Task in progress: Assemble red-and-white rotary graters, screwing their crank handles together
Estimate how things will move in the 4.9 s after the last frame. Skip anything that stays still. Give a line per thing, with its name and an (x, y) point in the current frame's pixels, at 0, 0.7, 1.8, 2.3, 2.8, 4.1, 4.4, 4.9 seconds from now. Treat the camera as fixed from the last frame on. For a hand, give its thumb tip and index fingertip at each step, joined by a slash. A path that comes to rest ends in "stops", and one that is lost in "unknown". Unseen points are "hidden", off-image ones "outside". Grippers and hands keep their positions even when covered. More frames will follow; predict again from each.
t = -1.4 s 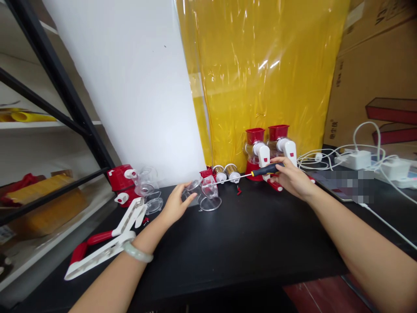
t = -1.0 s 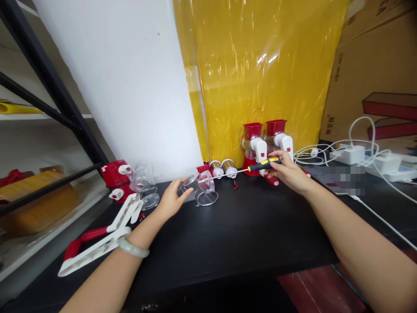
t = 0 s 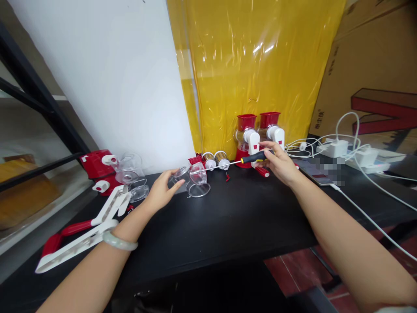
right hand: (263, 151)/(260, 148) (263, 150)/(265, 152) (265, 150)/(261, 149) (262, 150)/(263, 155) (263, 152)/(263, 149) (259, 156)/(262, 151) (259, 156)/(263, 151) (258, 159)/(264, 150)

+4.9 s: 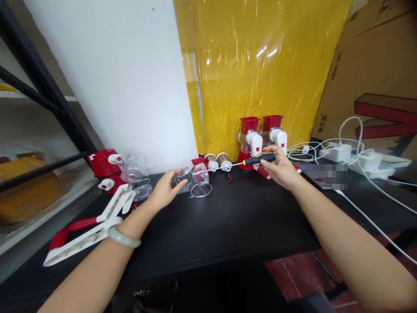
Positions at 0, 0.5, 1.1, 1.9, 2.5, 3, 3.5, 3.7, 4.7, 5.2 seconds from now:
right hand: (261, 161)/(267, 152) (263, 153)/(264, 156) (267, 157)/(264, 154) (271, 154)/(268, 161) (265, 152)/(267, 158) (269, 155)/(270, 166) (273, 148)/(271, 161) (275, 159)/(272, 155) (268, 156)/(270, 164) (269, 159)/(265, 154)

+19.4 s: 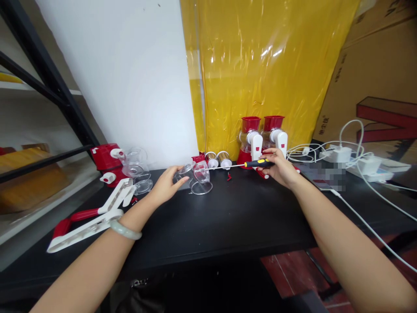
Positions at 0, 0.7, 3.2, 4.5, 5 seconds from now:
black and yellow screwdriver: (246, 164) (246, 166) (257, 157) (236, 177) (229, 188)
clear plastic grater housing: (195, 177) (195, 177) (169, 165) (150, 170) (150, 170)
white crank handle with red grip: (82, 230) (82, 230) (82, 230) (111, 219) (155, 180)
left hand: (188, 178)/(184, 170) (188, 178)/(184, 170) (180, 172)/(163, 169) (118, 226)/(109, 226) (165, 175)/(164, 172)
right hand: (263, 157)/(266, 153) (263, 154)/(264, 157) (276, 150)/(274, 155) (254, 167)/(254, 170) (242, 196)/(239, 190)

